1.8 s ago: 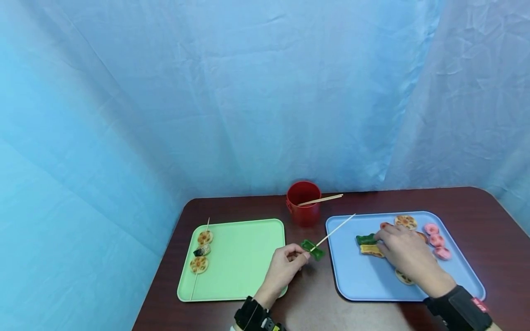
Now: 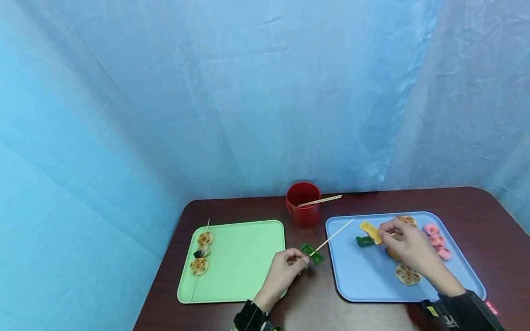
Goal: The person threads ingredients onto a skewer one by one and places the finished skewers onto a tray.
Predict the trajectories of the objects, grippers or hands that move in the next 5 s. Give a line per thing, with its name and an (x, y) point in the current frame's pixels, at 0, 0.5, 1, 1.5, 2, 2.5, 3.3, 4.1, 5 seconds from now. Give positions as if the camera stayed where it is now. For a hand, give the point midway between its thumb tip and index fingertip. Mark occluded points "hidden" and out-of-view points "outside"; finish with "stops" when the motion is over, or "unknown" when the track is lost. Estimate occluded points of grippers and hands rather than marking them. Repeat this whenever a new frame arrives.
wooden skewer: (317, 249) (323, 256) (322, 255) (322, 255) (324, 253) (327, 250) (329, 248) (321, 246) (320, 245)
green pepper piece: (311, 254) (317, 261) (316, 259) (317, 261) (318, 258) (322, 256) (325, 253) (316, 251) (315, 252)
yellow pepper piece: (372, 233) (367, 226) (365, 227) (363, 228) (355, 230) (348, 234) (333, 244) (324, 243) (324, 244)
left hand: (310, 260) (314, 265) (313, 265) (313, 265) (315, 263) (320, 261) (322, 258) (314, 257) (313, 257)
right hand: (379, 232) (376, 227) (374, 226) (371, 228) (364, 230) (357, 234) (342, 244) (369, 229) (369, 235)

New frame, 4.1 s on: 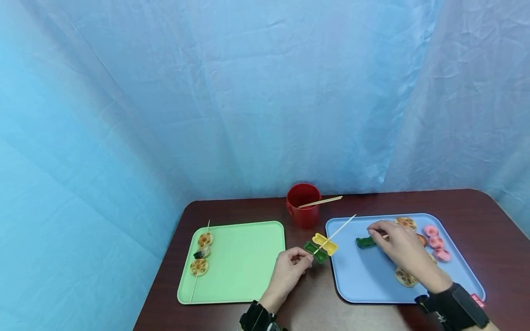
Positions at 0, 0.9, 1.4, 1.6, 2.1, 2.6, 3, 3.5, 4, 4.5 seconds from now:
green pepper piece: (366, 242) (366, 242) (364, 242) (367, 238) (367, 229) (365, 226) (365, 221) (363, 219) (358, 221) (351, 227)
right hand: (369, 230) (369, 236) (369, 239) (371, 237) (374, 230) (372, 226) (372, 223) (370, 221) (366, 224) (358, 229)

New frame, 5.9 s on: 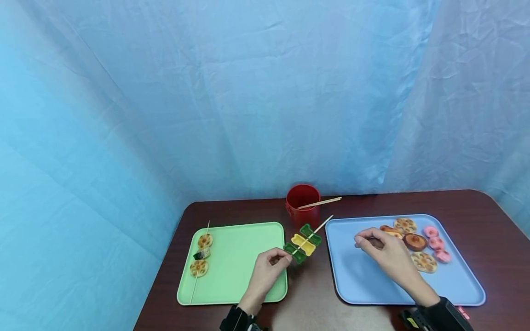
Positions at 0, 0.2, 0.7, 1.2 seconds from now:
wooden skewer: (300, 246) (285, 245) (256, 247) (235, 251)
green pepper piece: (295, 252) (281, 251) (253, 253) (232, 258)
yellow pepper piece: (303, 244) (289, 242) (259, 243) (237, 247)
green pepper piece: (310, 234) (296, 233) (264, 232) (240, 237)
left hand: (293, 257) (279, 255) (253, 258) (234, 262)

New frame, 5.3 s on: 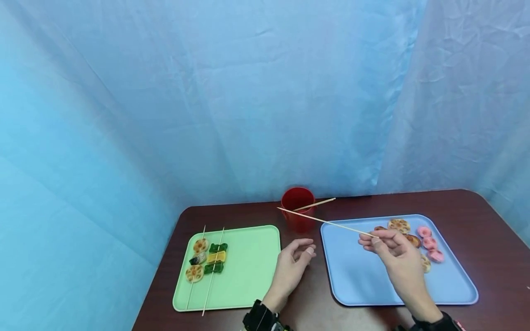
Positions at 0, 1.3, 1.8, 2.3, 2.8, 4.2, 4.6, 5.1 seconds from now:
wooden skewer: (335, 224) (286, 235) (288, 234) (284, 240) (280, 241) (282, 242) (288, 247) (293, 253)
lotus root slice: (401, 278) (401, 278) (401, 278) (401, 278) (401, 278) (404, 271) (391, 255) (380, 237)
left hand: (314, 243) (295, 238) (290, 241) (285, 245) (280, 247) (282, 250) (286, 253) (291, 257)
right hand: (373, 235) (348, 250) (374, 246) (391, 259) (396, 273) (398, 271) (389, 251) (380, 231)

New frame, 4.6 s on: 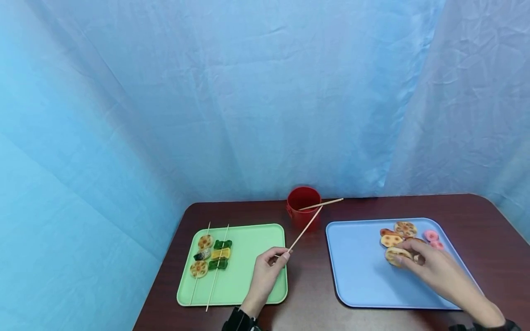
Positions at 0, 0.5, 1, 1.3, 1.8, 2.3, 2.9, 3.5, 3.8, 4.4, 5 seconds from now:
wooden skewer: (292, 246) (297, 252) (303, 259) (312, 261) (315, 261) (315, 261) (324, 263) (334, 258) (335, 257) (331, 257) (318, 258)
lotus root slice: (398, 257) (387, 238) (379, 232) (375, 233) (375, 233) (371, 236) (360, 242) (349, 247) (346, 249) (334, 253) (321, 254)
left hand: (290, 252) (296, 256) (300, 261) (307, 264) (310, 265) (311, 265) (320, 268) (332, 263) (334, 261) (329, 262) (316, 263)
right hand: (395, 253) (387, 233) (381, 226) (378, 227) (378, 227) (374, 229) (362, 235) (352, 239) (348, 240) (345, 241) (391, 236)

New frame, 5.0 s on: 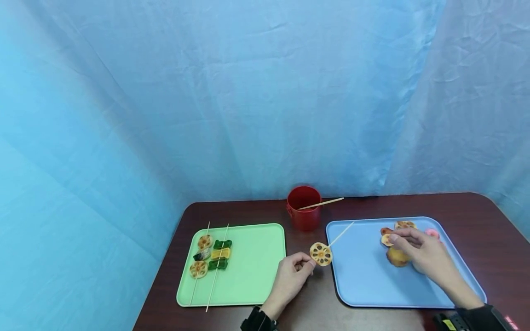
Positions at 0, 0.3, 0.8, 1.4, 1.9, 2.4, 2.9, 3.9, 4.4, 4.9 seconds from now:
wooden skewer: (318, 257) (315, 257) (312, 258) (312, 258) (313, 258) (313, 259) (315, 261) (320, 267) stops
lotus root slice: (321, 254) (318, 255) (315, 255) (315, 255) (315, 255) (315, 256) (317, 258) (323, 264) stops
round yellow grilled potato piece: (397, 257) (397, 257) (397, 257) (396, 255) (397, 258) (393, 252) (380, 246) (372, 238) (368, 237) (367, 238)
left hand: (317, 263) (313, 263) (311, 264) (311, 263) (311, 264) (311, 264) (313, 266) (318, 273) stops
right hand: (392, 235) (401, 238) (400, 246) (395, 252) (392, 256) (386, 250) (380, 238) (378, 228) (374, 227) (370, 228)

